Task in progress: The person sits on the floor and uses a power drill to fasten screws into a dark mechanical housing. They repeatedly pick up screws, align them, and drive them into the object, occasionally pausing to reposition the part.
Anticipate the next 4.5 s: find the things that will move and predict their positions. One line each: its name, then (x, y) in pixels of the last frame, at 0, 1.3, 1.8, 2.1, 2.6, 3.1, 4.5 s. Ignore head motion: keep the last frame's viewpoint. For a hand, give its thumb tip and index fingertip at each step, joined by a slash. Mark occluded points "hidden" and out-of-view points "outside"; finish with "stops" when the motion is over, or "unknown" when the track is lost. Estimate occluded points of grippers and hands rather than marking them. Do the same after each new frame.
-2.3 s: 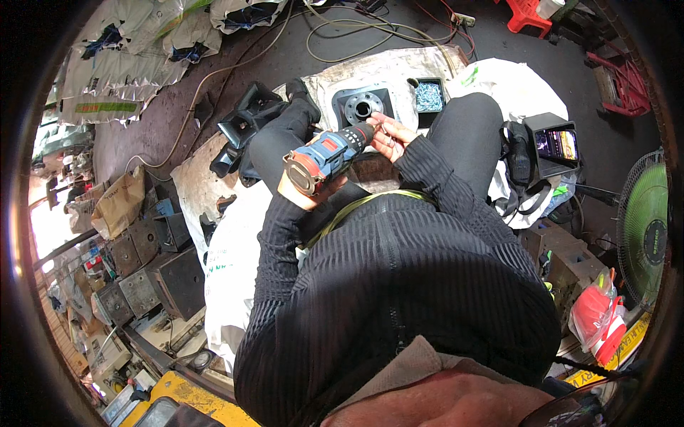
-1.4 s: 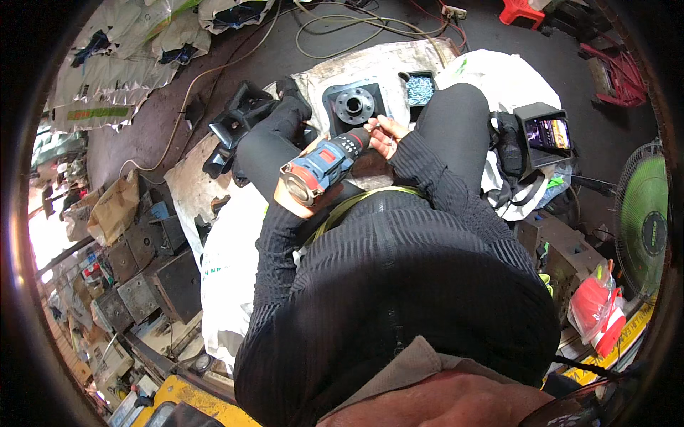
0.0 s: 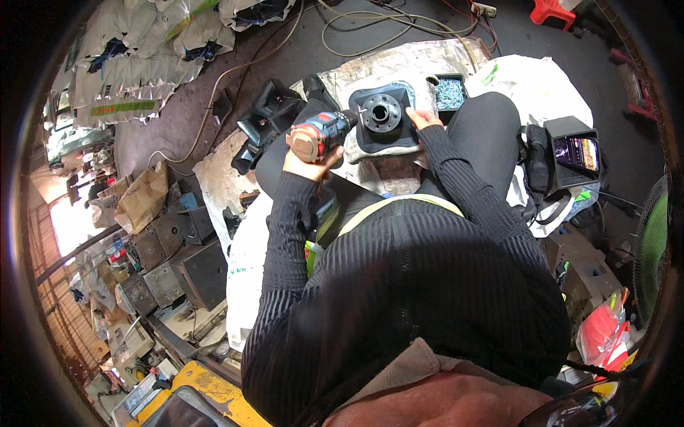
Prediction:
blue and red cordless drill: (320, 135) (322, 114) (335, 102) (336, 108) (331, 106) (350, 161) (333, 135)
left hand: (342, 154)/(325, 134) (338, 132)/(328, 122) (337, 126)/(342, 98) (339, 127)/(344, 102) (347, 127)/(342, 97) (366, 189)/(358, 153) (343, 156)/(341, 129)
right hand: (408, 110)/(412, 115) (382, 109)/(389, 112) (387, 115)/(398, 120) (388, 120)/(398, 126) (388, 114)/(398, 116) (404, 119)/(400, 103) (390, 120)/(395, 118)

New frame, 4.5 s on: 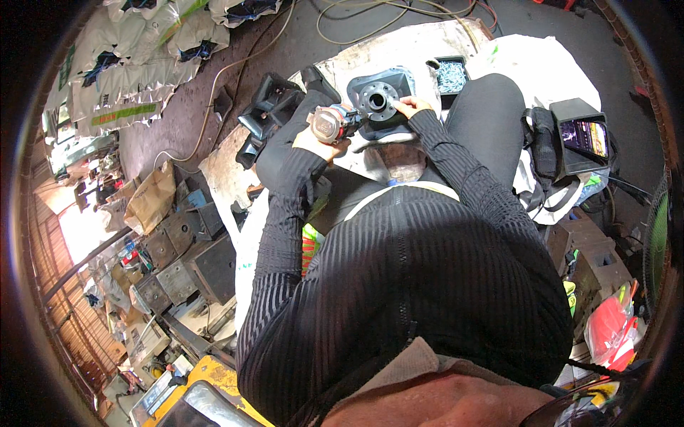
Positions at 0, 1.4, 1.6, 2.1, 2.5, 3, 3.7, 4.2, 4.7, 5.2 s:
blue and red cordless drill: (332, 124) (357, 160) (361, 162) (349, 155) (350, 161) (342, 151) (340, 134) (348, 142) (341, 121) (353, 109)
left hand: (343, 145)/(341, 117) (369, 181)/(359, 144) (375, 189)/(369, 154) (359, 180)/(356, 151) (355, 189)/(354, 161) (352, 179)/(350, 146) (353, 162)/(348, 130) (354, 166)/(350, 137) (348, 137)/(349, 121) (354, 133)/(359, 108)
right hand: (393, 105)/(398, 103) (423, 94)/(410, 92) (422, 95)/(409, 88) (423, 132)/(406, 92) (402, 141)/(381, 110) (410, 126)/(393, 85) (397, 111)/(392, 119) (396, 110)/(389, 116) (403, 96)/(407, 91) (392, 97)/(396, 97)

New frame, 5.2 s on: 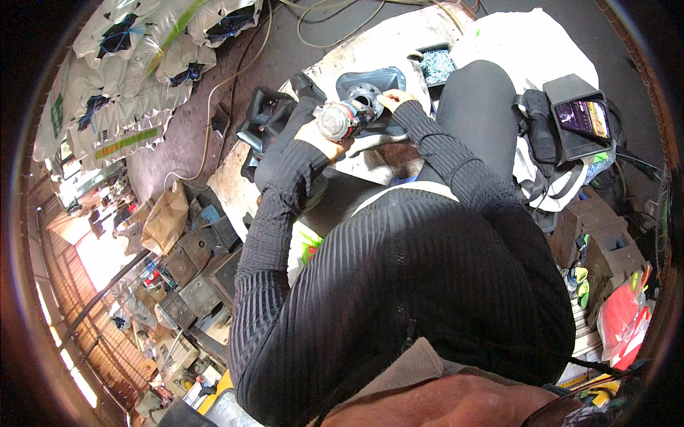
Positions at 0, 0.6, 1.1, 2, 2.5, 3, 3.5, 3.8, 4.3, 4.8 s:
blue and red cordless drill: (339, 120) (339, 126) (291, 165) (288, 165) (304, 171) (323, 202) (338, 202) (324, 157) (336, 111) (337, 104)
left hand: (344, 144)/(345, 117) (351, 147)/(348, 128) (307, 181)/(300, 161) (287, 180)/(298, 173) (320, 195)/(310, 175) (346, 210)/(339, 191) (349, 201)/(340, 178) (343, 169)/(332, 146) (344, 126)/(347, 100) (342, 130)/(344, 103)
right hand: (379, 98)/(384, 97) (378, 103)/(382, 103) (395, 76)/(400, 76) (423, 66)/(431, 64) (401, 71)/(395, 70) (389, 113)/(385, 110) (383, 124)/(380, 127) (393, 104)/(392, 105) (375, 101)/(377, 91) (374, 106)/(376, 98)

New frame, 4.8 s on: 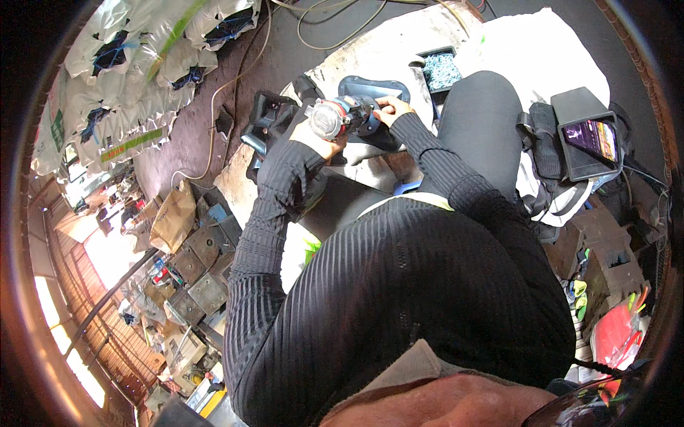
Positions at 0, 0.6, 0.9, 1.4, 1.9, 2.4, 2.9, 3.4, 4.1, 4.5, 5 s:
blue and red cordless drill: (336, 118) (344, 116) (358, 177) (358, 210) stops
black horn housing with round flange: (374, 110) (376, 109) (367, 112) (291, 156) hidden hidden hidden hidden hidden hidden hidden
black square horn housing: hidden hidden hidden hidden hidden hidden hidden (192, 284) (360, 100) (369, 103) (383, 104)
round gray flange with holes: hidden hidden hidden hidden hidden hidden hidden hidden (511, 214) (506, 203) (496, 182)
left hand: (342, 144)/(344, 115) (349, 137)/(346, 115) (358, 203)/(341, 174) (291, 184)/(290, 174) (254, 232)/(250, 214) (298, 305)/(291, 300) (270, 266)/(264, 260) (200, 233)/(193, 226) (331, 84)/(324, 87) (365, 96)/(349, 78) (378, 106)/(363, 84)
right hand: (376, 115)/(378, 105) (376, 111)/(379, 100) (381, 104)/(383, 89) (329, 122)/(320, 106) (367, 134)/(364, 125) (373, 163)/(369, 154) (471, 149)/(465, 141) (518, 178)/(517, 184) (521, 229)/(529, 225) (518, 213)/(525, 217) (522, 209)/(526, 210)

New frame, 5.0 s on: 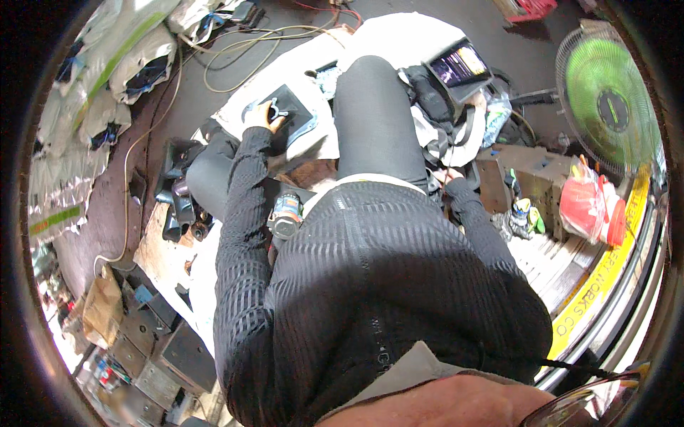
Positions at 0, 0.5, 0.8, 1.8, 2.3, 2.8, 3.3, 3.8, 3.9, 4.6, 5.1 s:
round gray flange with holes: (398, 140) (371, 104) (269, 114) stops
left hand: (278, 119)/(263, 102) (270, 117)/(252, 107) (265, 135)/(247, 127) (173, 159)/(171, 153) (175, 159)/(173, 153) (175, 156)/(173, 151) (177, 139)/(175, 134) (177, 147)/(175, 142) (178, 149)/(176, 144) (189, 153)/(187, 147) (244, 123)/(244, 115)
right hand: (434, 173)/(438, 174) (390, 100)/(390, 98) (279, 108)/(287, 109) (322, 82)/(325, 77) (309, 88)/(308, 84) (306, 84)/(307, 82) (317, 79)/(319, 80) (324, 78)/(320, 80) (324, 77)/(319, 79) (318, 80)/(314, 82) (311, 49)/(314, 59)

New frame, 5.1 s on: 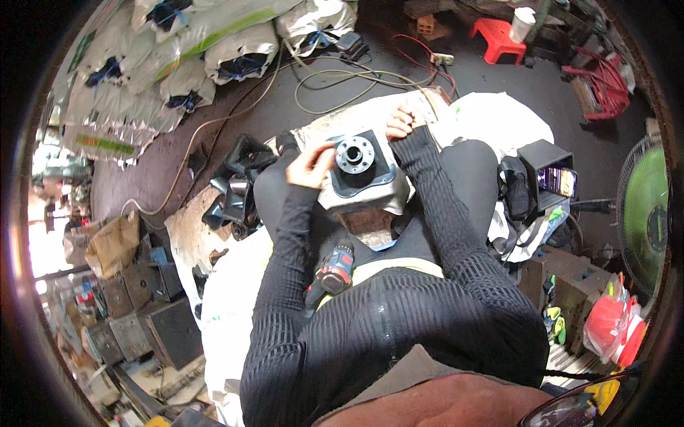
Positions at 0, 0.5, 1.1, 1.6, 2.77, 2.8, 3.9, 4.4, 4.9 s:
blue and red cordless drill: (336, 268) (336, 268) (336, 268) (336, 268) (314, 224) (315, 223) (316, 228) (298, 197) (308, 187)
left hand: (330, 153)/(332, 145) (365, 177)/(362, 174) (337, 209)/(335, 205) (340, 227)/(336, 217) (329, 248)/(324, 232) (329, 246)/(325, 230) (323, 224)/(322, 207) (309, 216)/(303, 198) (317, 201)/(317, 180)
right hand: (413, 106)/(413, 116) (377, 152)/(377, 165) (347, 198)/(342, 204) (350, 222)/(344, 224) (366, 164)/(360, 166) (365, 164)/(360, 166) (358, 169)/(355, 172) (389, 140)/(376, 141) (365, 152)/(375, 159)

